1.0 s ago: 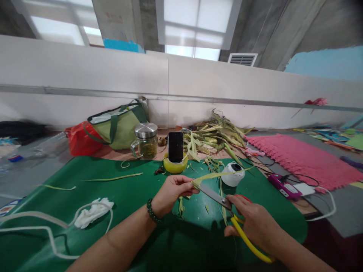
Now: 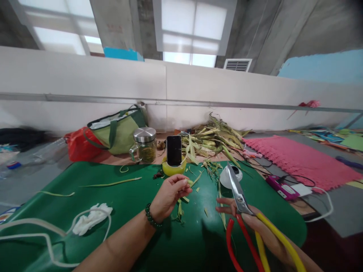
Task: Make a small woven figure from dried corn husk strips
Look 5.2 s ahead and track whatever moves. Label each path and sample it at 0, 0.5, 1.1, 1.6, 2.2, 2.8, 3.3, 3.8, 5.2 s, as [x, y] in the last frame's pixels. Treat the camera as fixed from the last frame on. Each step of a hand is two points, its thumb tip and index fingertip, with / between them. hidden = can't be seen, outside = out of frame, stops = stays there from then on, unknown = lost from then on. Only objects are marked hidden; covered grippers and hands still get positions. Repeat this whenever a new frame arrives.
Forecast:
scissors with red and yellow handles: [244, 210] [215, 197] [221, 197] [222, 189] [211, 195] [219, 204] [215, 204] [217, 207] [263, 199]
woven corn husk figure: [188, 184] [196, 192] [190, 184] [198, 191] [197, 195] [192, 183] [191, 184] [192, 185] [189, 182]
left hand: [192, 179]/[187, 180] [199, 190]/[194, 190] [193, 180]/[185, 182] [200, 190]/[192, 191] [202, 200]/[195, 198] [194, 185]/[189, 181] [195, 188]/[190, 184] [195, 187]/[191, 185] [192, 184]/[188, 183]
right hand: [241, 214]/[225, 203] [199, 189]/[203, 189] [211, 193]/[209, 192] [201, 193]/[210, 184] [199, 194]/[202, 189] [205, 224]/[207, 194] [200, 217]/[208, 202] [202, 222]/[210, 206] [248, 185]/[246, 181]

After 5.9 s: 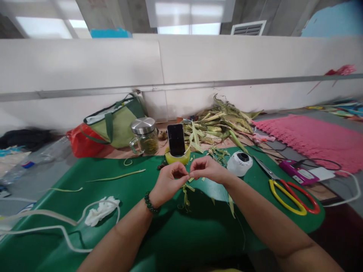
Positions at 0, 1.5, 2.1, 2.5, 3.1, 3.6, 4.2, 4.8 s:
woven corn husk figure: [189, 179] [186, 169] [187, 170] [187, 171] [190, 176] [188, 172] stops
left hand: [193, 177]/[187, 177] [194, 174]/[189, 176] [196, 173]/[188, 178] [195, 173]/[187, 180] [196, 173]/[195, 175] [194, 170]/[190, 177] [193, 169]/[191, 173] [192, 172]/[190, 177]
right hand: [188, 177]/[192, 176] [188, 168]/[190, 170] [188, 171]/[190, 175] [189, 172]/[191, 175] [188, 168]/[191, 172] [189, 168]/[194, 168] [191, 171]/[189, 172] [192, 174]/[190, 180]

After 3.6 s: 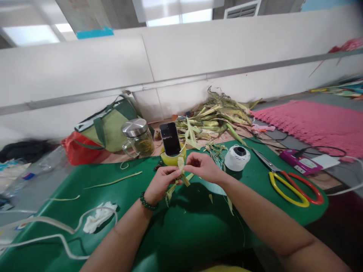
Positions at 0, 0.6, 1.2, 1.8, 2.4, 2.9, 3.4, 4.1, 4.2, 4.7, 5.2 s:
woven corn husk figure: [181, 173] [180, 174] [180, 175] [180, 173] [186, 177] [184, 175] [182, 176] [184, 180] [185, 180] [190, 192] [180, 183]
narrow pale corn husk strip: [230, 205] [230, 205] [230, 205] [230, 205] [230, 205] [230, 205] [229, 203] [225, 223] stops
thin white thread: [243, 229] [243, 229] [243, 229] [243, 229] [243, 229] [243, 229] [243, 229] [230, 208] [235, 200] [199, 182] [196, 180]
left hand: [186, 171]/[184, 177] [186, 170]/[185, 174] [185, 173]/[184, 178] [185, 169]/[183, 173] [188, 175]/[187, 182] [188, 173]/[187, 176] [188, 174]/[186, 176] [190, 178]/[190, 179] [190, 179]/[191, 179] [193, 193]/[194, 193] [183, 183]/[185, 183]
right hand: [183, 168]/[188, 168] [185, 171]/[183, 172] [185, 175]/[184, 180] [182, 171]/[183, 172] [181, 167]/[187, 170] [183, 161]/[186, 165] [224, 193]/[225, 196] [231, 209]/[238, 215] [233, 198]/[240, 207] [197, 179]/[198, 184] [192, 187]/[188, 169]

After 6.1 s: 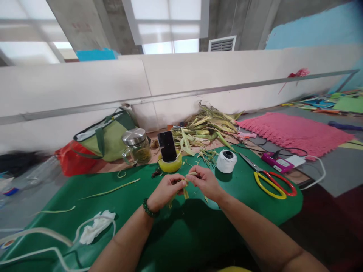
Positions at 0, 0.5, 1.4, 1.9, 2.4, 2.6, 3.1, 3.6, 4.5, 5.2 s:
thin white thread: [189, 176] [189, 178] [190, 182] [188, 185] [187, 189] [189, 187] hidden hidden hidden [191, 194]
left hand: [191, 182]/[189, 187] [189, 180]/[187, 182] [186, 180]/[183, 183] [192, 193]/[188, 193] [188, 184]/[186, 181] [189, 185]/[184, 184] [191, 186]/[188, 186] [193, 184]/[190, 184] [192, 194]/[190, 191] [190, 189]/[189, 186]
right hand: [186, 175]/[191, 179] [189, 176]/[188, 175] [191, 182]/[193, 187] [185, 180]/[189, 183] [190, 193]/[191, 198] [190, 188]/[193, 195] [189, 178]/[193, 186] [188, 176]/[192, 182] [194, 191]/[193, 194] [198, 196]/[198, 202]

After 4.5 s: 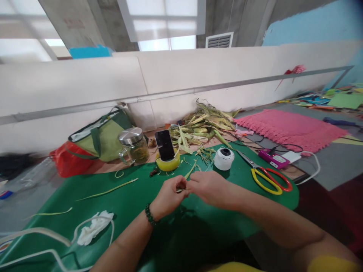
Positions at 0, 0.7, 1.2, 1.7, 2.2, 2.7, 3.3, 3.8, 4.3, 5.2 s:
thin white thread: hidden [189, 192] [189, 193] [188, 186] [193, 183] [195, 183] [195, 171] [197, 171] [193, 174] [191, 182]
left hand: [190, 192]/[188, 190] [188, 187]/[187, 185] [183, 182]/[181, 182] [186, 183]/[186, 179] [185, 189]/[187, 185] [185, 187]/[186, 184] [193, 192]/[190, 191] [194, 195]/[191, 197] [192, 190]/[190, 190] [185, 183]/[183, 180]
right hand: [192, 189]/[191, 192] [196, 194]/[196, 200] [193, 197]/[193, 202] [191, 186]/[193, 190] [193, 182]/[196, 188] [195, 182]/[199, 188] [204, 162]/[207, 170] [201, 168]/[207, 175] [188, 197]/[195, 181] [193, 181]/[192, 182]

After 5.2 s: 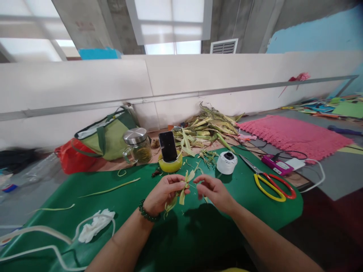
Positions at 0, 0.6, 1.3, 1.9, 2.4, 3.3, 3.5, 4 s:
woven corn husk figure: [184, 186] [186, 182] [189, 185] [190, 194] [187, 185] [187, 185] [187, 186] [187, 188]
thin white thread: [194, 184] [193, 193] [191, 195] [195, 186] [196, 186] hidden hidden hidden
left hand: [189, 184]/[186, 182] [188, 186]/[185, 183] [188, 190]/[188, 187] [197, 201]/[196, 200] [194, 187]/[190, 191] [188, 178]/[188, 186] [188, 179]/[187, 189] [190, 180]/[190, 190]
right hand: [196, 183]/[195, 184] [201, 196]/[201, 203] [196, 199]/[198, 206] [194, 186]/[196, 192] [192, 195]/[198, 191] [187, 173]/[193, 184] stops

